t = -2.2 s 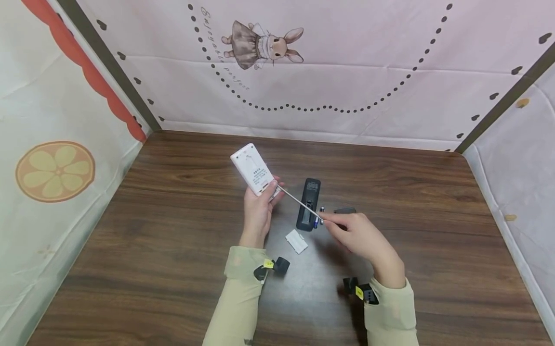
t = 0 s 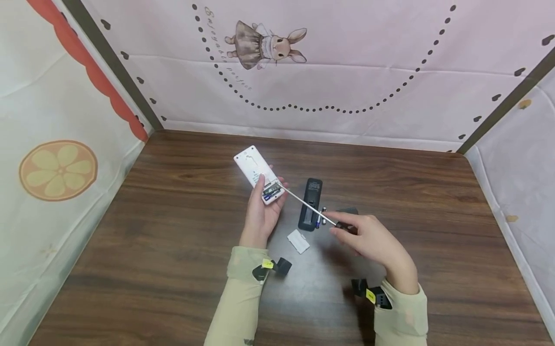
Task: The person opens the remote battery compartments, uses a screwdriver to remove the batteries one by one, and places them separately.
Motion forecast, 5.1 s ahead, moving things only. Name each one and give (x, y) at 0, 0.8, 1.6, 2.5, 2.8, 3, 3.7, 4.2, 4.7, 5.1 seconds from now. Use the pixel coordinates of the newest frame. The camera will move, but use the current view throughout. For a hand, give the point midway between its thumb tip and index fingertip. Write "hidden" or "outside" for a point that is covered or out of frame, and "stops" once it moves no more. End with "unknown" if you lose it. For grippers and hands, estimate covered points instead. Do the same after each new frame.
white remote control: (258, 174) (261, 175) (260, 179) (262, 180) (256, 184) (253, 186) stops
long screwdriver: (323, 216) (314, 230) (303, 235) (304, 235) (300, 237) (298, 240) stops
left hand: (255, 171) (256, 171) (254, 175) (255, 175) (250, 179) stops
right hand: (314, 222) (304, 233) (294, 239) (298, 240) (295, 245) (294, 247) (288, 251) stops

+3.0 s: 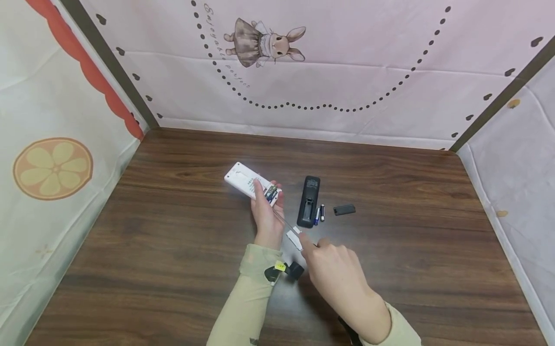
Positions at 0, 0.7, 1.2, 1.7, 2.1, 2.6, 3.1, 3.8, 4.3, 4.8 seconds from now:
white remote control: (252, 185) (252, 185) (252, 185) (252, 186) (251, 186) (262, 182) (288, 179) (294, 180) (291, 180) (284, 178)
long screwdriver: (298, 236) (297, 243) (298, 239) (299, 240) (298, 239) (327, 205) (353, 203) stops
green battery: (271, 192) (269, 193) (269, 192) (268, 192) (266, 192) hidden hidden hidden hidden (299, 196)
blue battery: (273, 196) (271, 197) (270, 196) (270, 196) (269, 197) hidden hidden hidden hidden (294, 209)
left hand: (247, 179) (247, 179) (247, 179) (247, 179) (247, 180) (264, 183) (278, 187) (281, 185) (281, 183) (275, 181)
right hand: (294, 243) (288, 248) (291, 246) (291, 246) (290, 244) (317, 212) (338, 204) stops

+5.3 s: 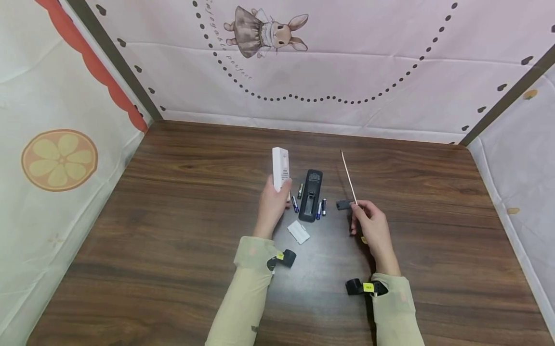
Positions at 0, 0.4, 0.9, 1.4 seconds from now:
white remote control: (281, 173) (276, 178) (285, 185) (288, 186)
long screwdriver: (355, 198) (361, 197) (363, 200) (365, 206)
right hand: (341, 203) (347, 201) (349, 203) (352, 204)

